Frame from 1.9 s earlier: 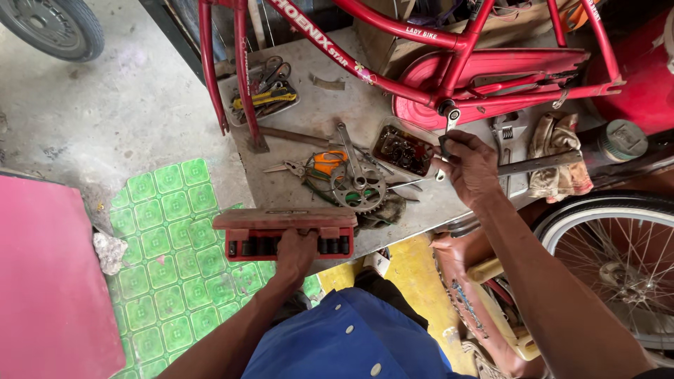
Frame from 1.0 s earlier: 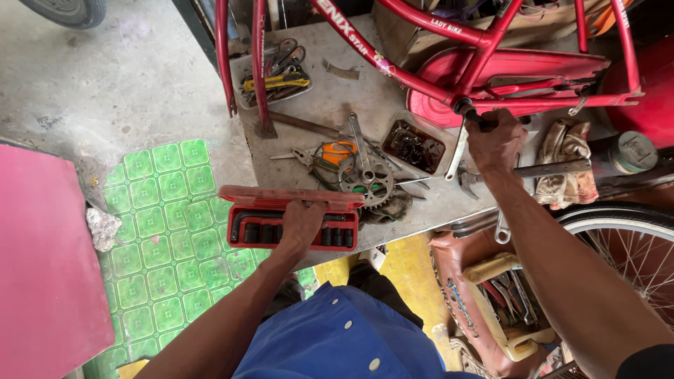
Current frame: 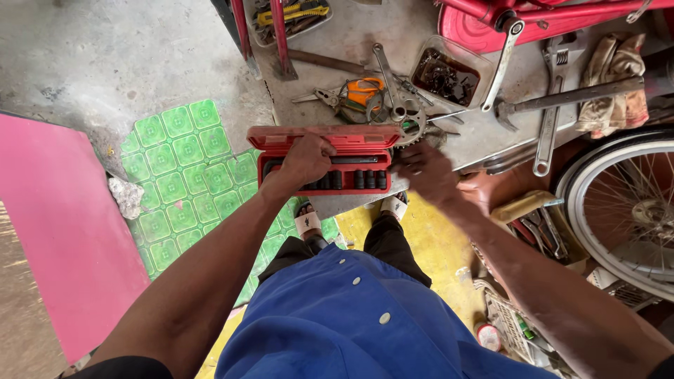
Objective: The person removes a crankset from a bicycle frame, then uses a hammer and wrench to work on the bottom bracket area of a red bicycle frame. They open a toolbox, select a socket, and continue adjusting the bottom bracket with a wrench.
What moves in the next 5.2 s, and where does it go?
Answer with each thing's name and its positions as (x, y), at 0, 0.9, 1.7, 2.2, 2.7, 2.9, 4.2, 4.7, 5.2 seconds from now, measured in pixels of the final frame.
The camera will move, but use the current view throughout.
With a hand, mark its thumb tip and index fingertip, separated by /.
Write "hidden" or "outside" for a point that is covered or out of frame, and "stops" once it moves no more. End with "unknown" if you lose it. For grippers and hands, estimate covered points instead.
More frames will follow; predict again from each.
black socket: (398, 160) hidden (350, 177) (346, 171) (369, 177) (391, 169) (495, 114) (571, 60) (626, 28)
left hand: (328, 154)/(336, 150) (330, 165)/(334, 165) (332, 167)/(334, 168) (332, 169)/(329, 170) (338, 160)/(334, 165) (333, 164)/(331, 171) (487, 106)/(481, 116) (558, 55)/(557, 60) (621, 22)/(618, 20)
right hand: (398, 167)/(403, 156) (347, 174)/(348, 168) (346, 184)/(342, 167) (343, 180)/(338, 170) (378, 174)/(374, 166) (406, 167)/(400, 159) (513, 108)/(498, 110) (592, 72)/(582, 54) (641, 46)/(635, 25)

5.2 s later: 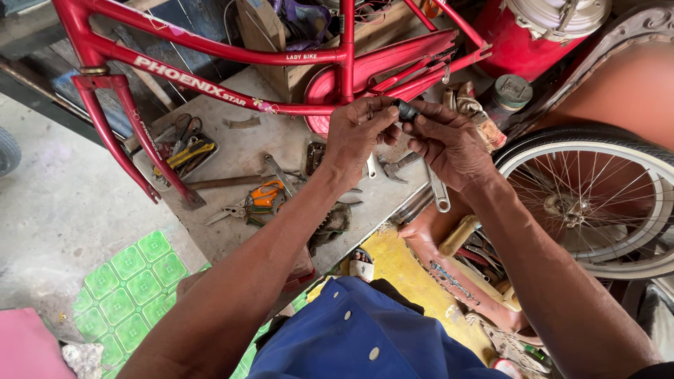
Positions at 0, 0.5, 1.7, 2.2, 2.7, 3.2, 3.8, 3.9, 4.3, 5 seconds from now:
black socket: (405, 111) (401, 111) (403, 115) (411, 117) (381, 134) (359, 118) stops
silver crank arm: (370, 160) (370, 160) (370, 160) (370, 160) (370, 160) (370, 160) (370, 160) (370, 160) (370, 160) (357, 149)
left hand: (396, 111)/(398, 107) (391, 106)/(393, 108) (393, 117)/(397, 108) (404, 125)/(408, 112) (372, 144)/(374, 143) (343, 152)/(346, 151) (334, 157)/(338, 155) (333, 158)/(337, 155) (328, 159)/(332, 155) (350, 175)/(352, 176)
right hand: (422, 119)/(413, 106) (420, 117)/(408, 108) (419, 126)/(413, 108) (417, 129)/(404, 112) (386, 139)/(388, 134) (367, 125)/(372, 121) (366, 122)/(376, 125) (363, 121)/(374, 123) (359, 121)/(374, 123) (355, 115)/(380, 129)

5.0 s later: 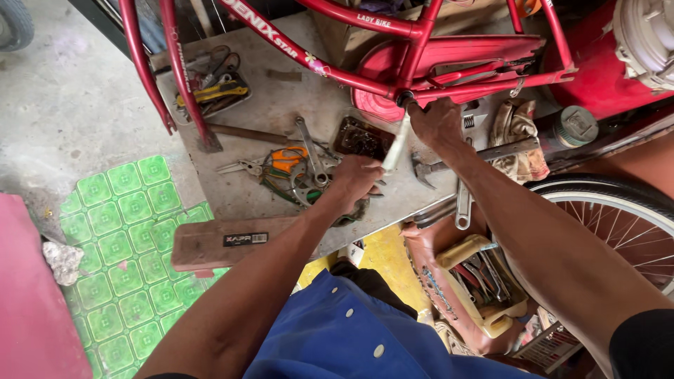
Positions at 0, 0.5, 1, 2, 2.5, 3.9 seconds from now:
red plastic socket case: (244, 243) (244, 243) (244, 243) (247, 243) (241, 234) (226, 241)
black L-shaped socket wrench handle: hidden hidden hidden hidden (237, 231) (218, 241)
left hand: (381, 166)/(383, 167) (315, 163)/(310, 167) (293, 173)/(286, 174) (180, 225)/(162, 229) (175, 219)/(169, 211) (187, 203)/(182, 196)
right hand: (406, 102)/(427, 126) (407, 101)/(417, 131) (408, 101)/(410, 122) (290, 223)/(298, 220) (259, 249)/(250, 231) (197, 250)/(189, 233)

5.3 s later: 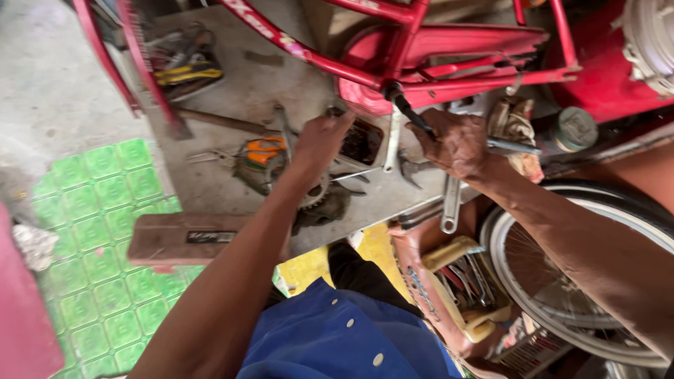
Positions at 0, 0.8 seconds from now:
black L-shaped socket wrench handle: (469, 140) (479, 122)
silver crank arm: (394, 137) (388, 123)
left hand: (350, 116)/(343, 136) (405, 82)/(395, 118)

